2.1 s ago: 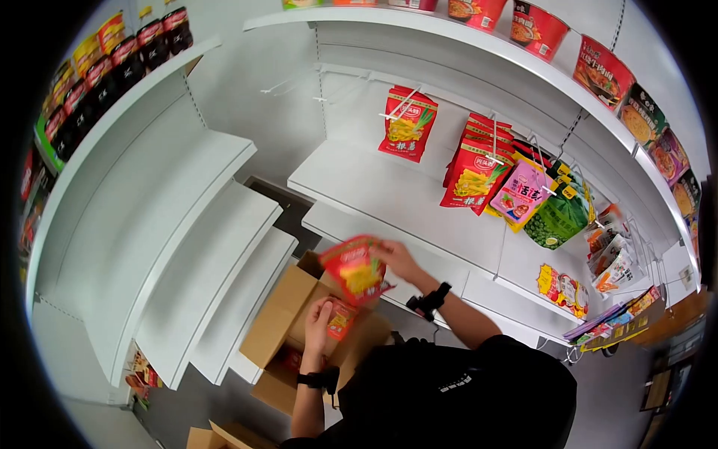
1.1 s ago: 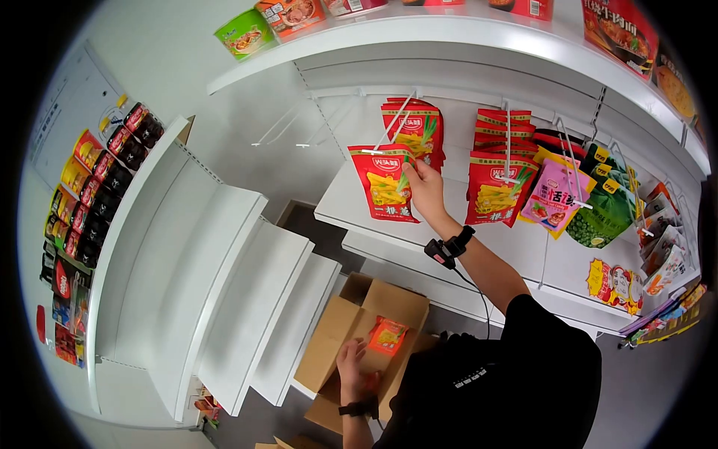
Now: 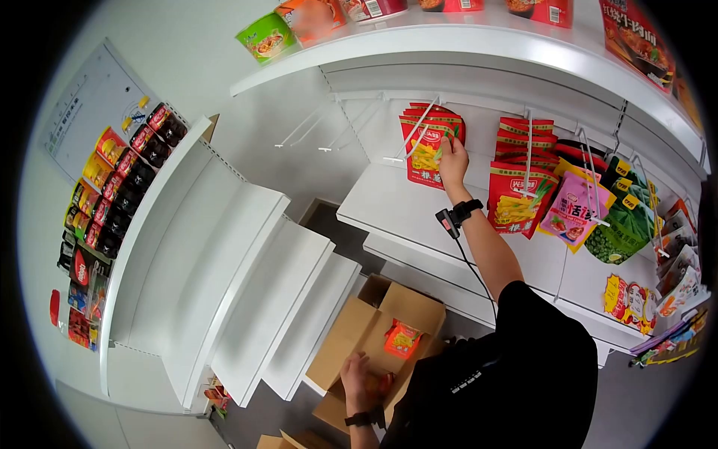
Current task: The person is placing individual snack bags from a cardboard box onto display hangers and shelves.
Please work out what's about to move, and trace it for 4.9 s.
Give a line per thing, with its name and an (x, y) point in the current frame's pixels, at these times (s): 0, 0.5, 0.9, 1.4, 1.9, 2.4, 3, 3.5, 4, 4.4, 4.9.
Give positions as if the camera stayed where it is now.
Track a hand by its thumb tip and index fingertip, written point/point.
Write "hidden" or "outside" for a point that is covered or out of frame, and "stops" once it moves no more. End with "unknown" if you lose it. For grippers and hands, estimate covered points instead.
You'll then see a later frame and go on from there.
red fries snack bag: (383, 384) (383, 384) (383, 384) (383, 384) (378, 385) (384, 387) (384, 370) (368, 358) (367, 327) (406, 216) (405, 196)
left hand: (355, 356)/(361, 353) (352, 369)/(358, 367) (356, 388)/(361, 387) (371, 402)/(376, 400) (365, 378)/(358, 382) (373, 379)/(365, 381) (367, 374)/(372, 375) (351, 391)/(357, 386) (352, 373)/(360, 372) (344, 371)/(352, 368) (340, 361)/(348, 359)
right hand: (445, 138)/(441, 141) (450, 210)/(459, 204) (435, 316)/(434, 320) (430, 343)/(429, 348) (421, 346)/(417, 351) (424, 344)/(417, 352) (403, 351)/(409, 355) (371, 349)/(368, 349) (376, 316)/(372, 317) (423, 201)/(422, 201) (423, 176)/(424, 179)

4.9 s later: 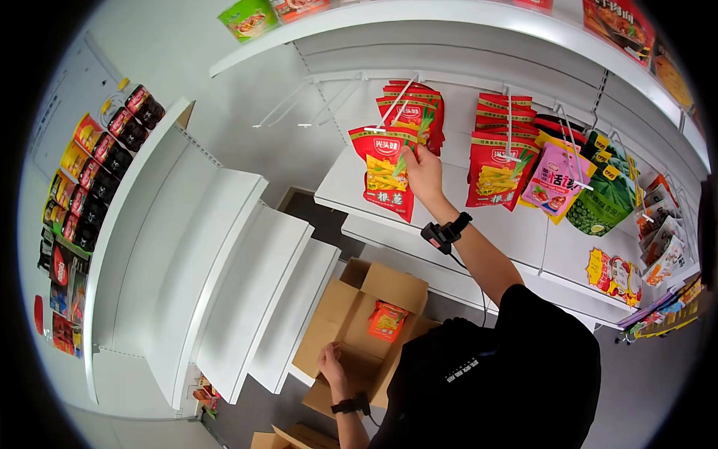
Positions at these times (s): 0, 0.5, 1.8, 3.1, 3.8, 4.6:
red fries snack bag: (386, 171) (400, 148) (415, 133) stops
orange fries snack bag: (387, 322) (387, 322) (387, 322) (390, 323) (341, 346) (343, 352)
left hand: (328, 345)/(335, 343) (324, 344)/(330, 342) (347, 386)/(353, 384) (376, 324)/(372, 323) (334, 366)/(333, 366) (321, 371)/(323, 373)
right hand: (405, 147)/(406, 151) (418, 129)/(420, 133) (399, 305)/(402, 310) (418, 333)/(422, 334) (366, 344)/(370, 333) (362, 366)/(357, 347)

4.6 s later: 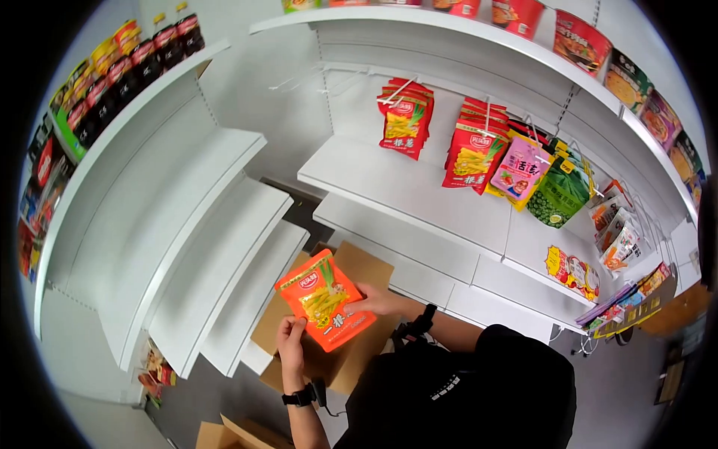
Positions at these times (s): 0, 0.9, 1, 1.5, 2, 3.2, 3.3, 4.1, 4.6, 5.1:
orange fries snack bag: (324, 300) (386, 139) (387, 138) (387, 141) (397, 131) (403, 119) stops
left hand: (299, 321)/(300, 323) (297, 305)/(301, 306) (299, 303)/(304, 304) (300, 293)/(305, 293) (299, 298)/(302, 297) (314, 341)/(319, 340) (320, 342)/(324, 342) (346, 299)/(342, 297) (343, 300)/(340, 299) (325, 298)/(330, 301)
right hand: (347, 309)/(340, 294) (396, 152)/(400, 146) (396, 151)/(400, 145) (398, 153)/(403, 147) (403, 143)/(409, 139) (385, 265)/(385, 269) (387, 275)/(387, 280) (393, 277)/(391, 285) (401, 279)/(400, 288) (360, 294)/(364, 283)

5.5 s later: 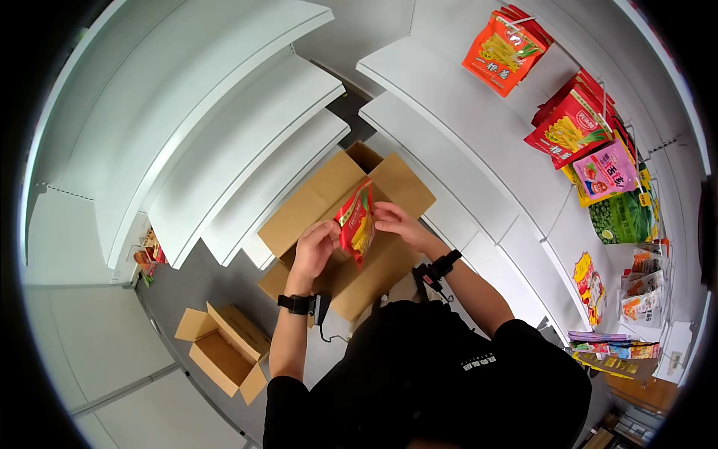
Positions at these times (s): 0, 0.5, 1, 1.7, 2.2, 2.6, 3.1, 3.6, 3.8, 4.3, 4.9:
red fries snack bag: (357, 223) (393, 218) (481, 85) (485, 69) (491, 65) stops
large open cardboard box: (346, 236) (346, 236) (346, 236) (346, 236) (346, 236) (346, 236) (343, 235) (352, 233) (354, 230) (370, 235) (283, 314)
left hand: (327, 223)/(337, 230) (338, 215)/(352, 216) (348, 215)/(361, 210) (370, 199)/(377, 195) (356, 211)/(363, 208) (338, 239)/(345, 235) (316, 301)/(305, 308) (301, 302)/(302, 302) (307, 300)/(306, 301) (332, 334)/(332, 330) (292, 426)/(291, 420)
right hand: (380, 223)/(377, 205) (413, 205)/(404, 204) (514, 79)/(504, 81) (518, 61)/(508, 63) (519, 60)/(511, 64) (510, 80)/(507, 79) (473, 170)/(468, 173) (477, 218)/(469, 218) (473, 247)/(465, 246) (482, 266)/(474, 264) (465, 291)/(458, 287)

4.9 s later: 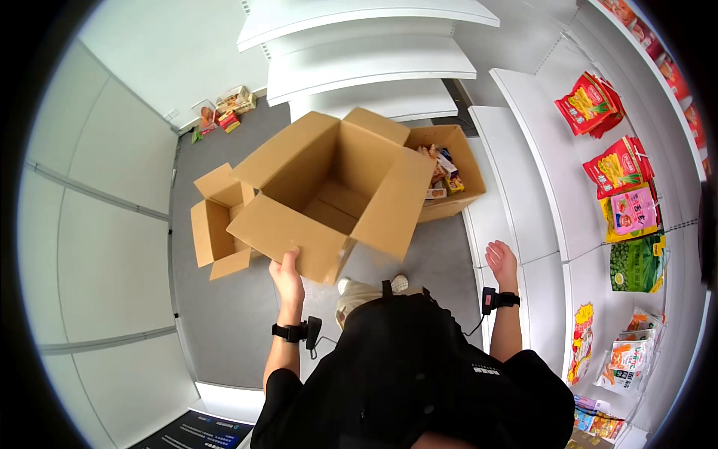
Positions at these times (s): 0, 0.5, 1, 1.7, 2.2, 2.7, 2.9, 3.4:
large open cardboard box: (332, 191) (289, 230) (281, 215) (295, 224) stops
left hand: (292, 249)/(296, 244) (259, 236)/(263, 232) (257, 241)/(262, 238) (280, 292)/(285, 292) (278, 301)/(282, 302) (247, 267)/(250, 272) (247, 258)/(248, 262) (263, 224)/(257, 218)
right hand: (502, 243)/(496, 241) (455, 236)/(449, 235) (445, 257)/(441, 256) (413, 250)/(408, 251) (411, 251)/(405, 249) (353, 242)/(351, 244) (317, 241)/(319, 244) (310, 243)/(326, 238)

